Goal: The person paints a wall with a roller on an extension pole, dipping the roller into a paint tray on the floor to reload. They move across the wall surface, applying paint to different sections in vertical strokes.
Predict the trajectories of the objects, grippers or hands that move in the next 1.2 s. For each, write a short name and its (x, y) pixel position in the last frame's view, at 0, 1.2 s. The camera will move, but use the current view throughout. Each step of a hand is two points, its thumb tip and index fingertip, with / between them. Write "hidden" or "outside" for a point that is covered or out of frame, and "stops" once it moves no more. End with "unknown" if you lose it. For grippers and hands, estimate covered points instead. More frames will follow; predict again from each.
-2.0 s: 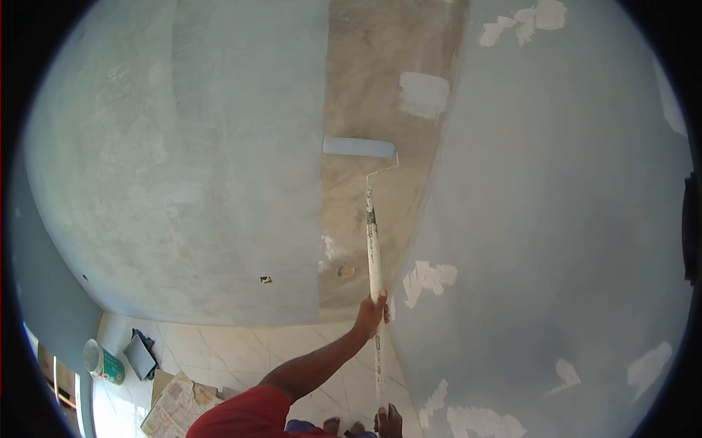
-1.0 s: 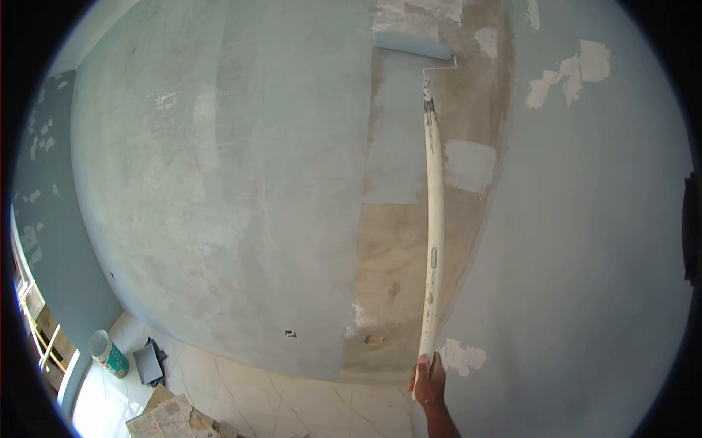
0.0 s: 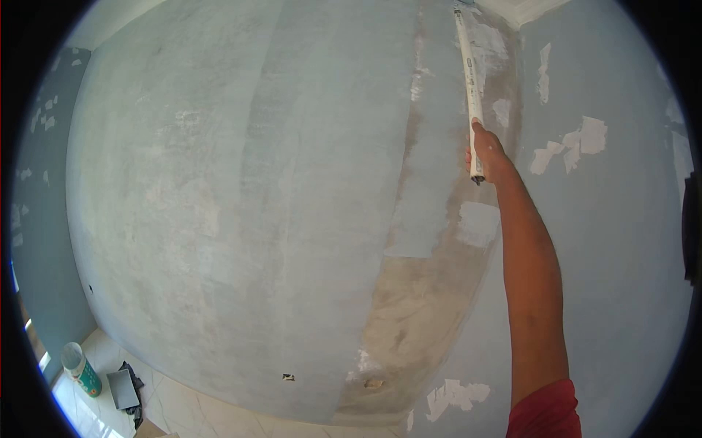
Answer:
paint roller on white extension pole: (469, 74) (453, 237)
right hand: (476, 119)/(470, 141) (436, 371)/(439, 371)

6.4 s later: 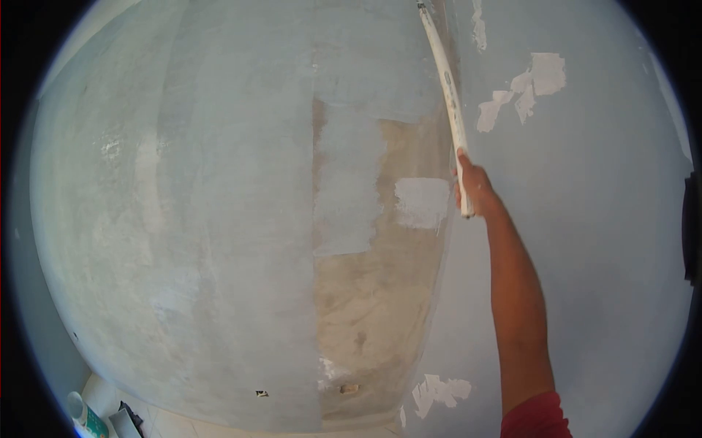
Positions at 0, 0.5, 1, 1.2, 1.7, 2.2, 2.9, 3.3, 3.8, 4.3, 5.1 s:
paint roller on white extension pole: hidden hidden (457, 156) (444, 205) (430, 261) (429, 245) (438, 245) (443, 262) (447, 296) (443, 346) (454, 313)

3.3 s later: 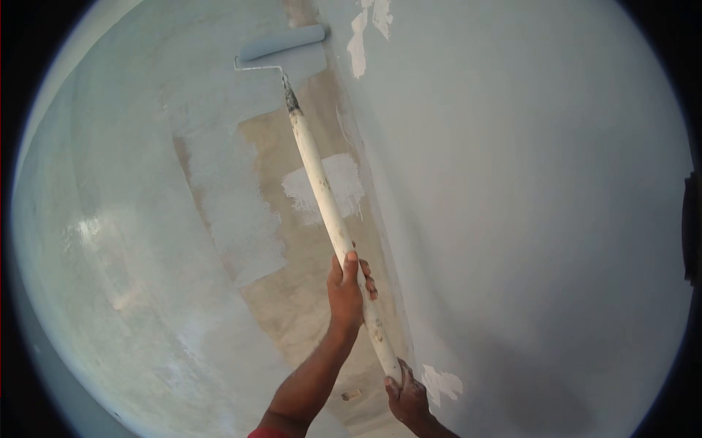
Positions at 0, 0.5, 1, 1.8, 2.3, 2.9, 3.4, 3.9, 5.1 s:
paint roller on white extension pole: (326, 199) (338, 234) (357, 301) (341, 246) (352, 278) (348, 283) (344, 255) (340, 236) (335, 217)
left hand: (351, 253)/(355, 247) (356, 258)/(360, 255) (380, 341)/(358, 320) (374, 261)/(359, 239) (377, 314)/(362, 293) (370, 339)/(356, 320) (371, 333)/(354, 316) (371, 325)/(351, 310) (373, 334)/(357, 322)
right hand: (387, 380)/(400, 360) (384, 372)/(395, 356) (388, 376)/(397, 360) (380, 312)/(385, 319) (380, 345)/(389, 328) (373, 367)/(385, 349) (369, 364)/(381, 351) (371, 362)/(381, 349) (369, 373)/(387, 359)

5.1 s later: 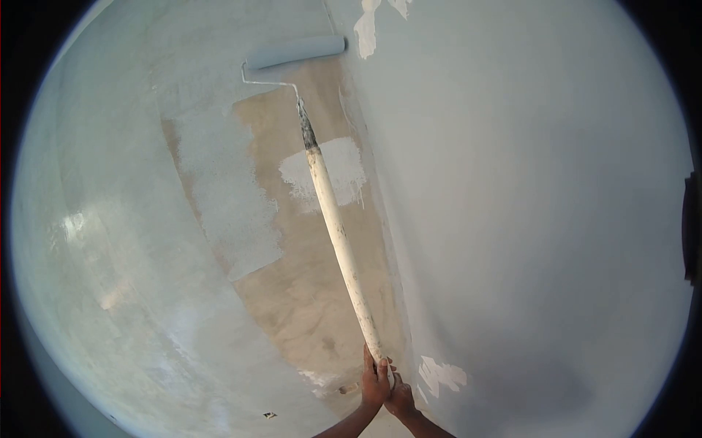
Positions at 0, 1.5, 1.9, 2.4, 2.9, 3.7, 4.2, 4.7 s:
paint roller on white extension pole: (335, 224) (301, 115) (292, 73) (287, 54) (290, 91) (291, 86) (294, 94) (293, 103)
left hand: (385, 360)/(366, 344) (344, 220)/(345, 226) (326, 153)/(328, 162) (313, 113)/(315, 120) (317, 126)/(317, 128) (322, 130)/(322, 134) (320, 139)/(318, 142) (318, 141)/(318, 147)
right hand: (377, 387)/(393, 371) (353, 272)/(359, 251) (333, 212)/(340, 193) (318, 163)/(315, 181) (321, 169)/(317, 186) (328, 174)/(327, 199) (323, 180)/(322, 202) (322, 182)/(320, 201)

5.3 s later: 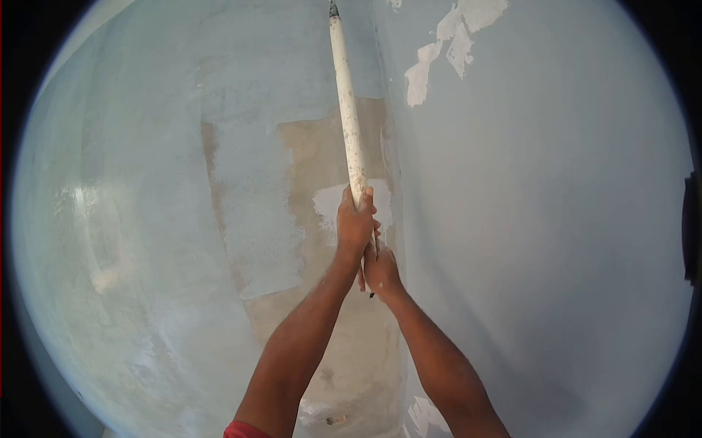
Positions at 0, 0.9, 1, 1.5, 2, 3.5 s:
paint roller on white extension pole: (349, 115) (353, 216) (355, 224) (359, 273) (368, 347) (375, 330)
left hand: (371, 189)/(367, 195) (378, 322)/(367, 311) (379, 331)/(368, 320) (385, 383)/(377, 375) outside (405, 360)/(396, 360)
right hand: (366, 238)/(361, 248) (370, 355)/(378, 337) (371, 361)/(379, 344) (374, 405)/(386, 387) outside outside

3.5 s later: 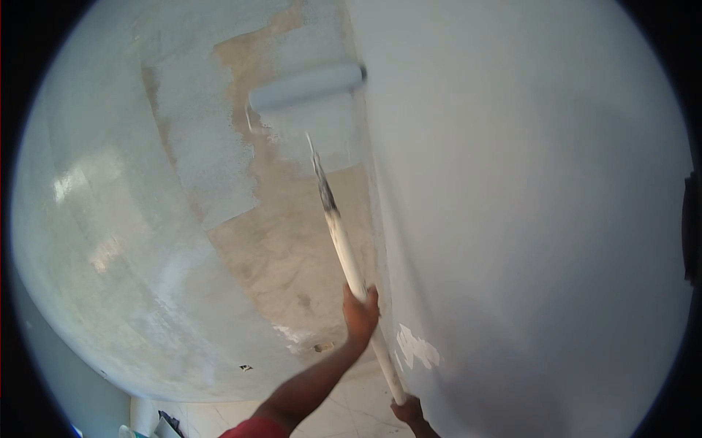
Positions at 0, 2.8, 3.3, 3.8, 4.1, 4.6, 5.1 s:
paint roller on white extension pole: (343, 250) (250, 160) (306, 285) (240, 240) (178, 190) (267, 295) (282, 340)
left hand: (375, 287)/(364, 287) (269, 171)/(262, 171) (319, 325)/(308, 319) unknown
right hand: (391, 403)/(397, 400) (337, 386)/(351, 365) (357, 436)/(362, 426) unknown

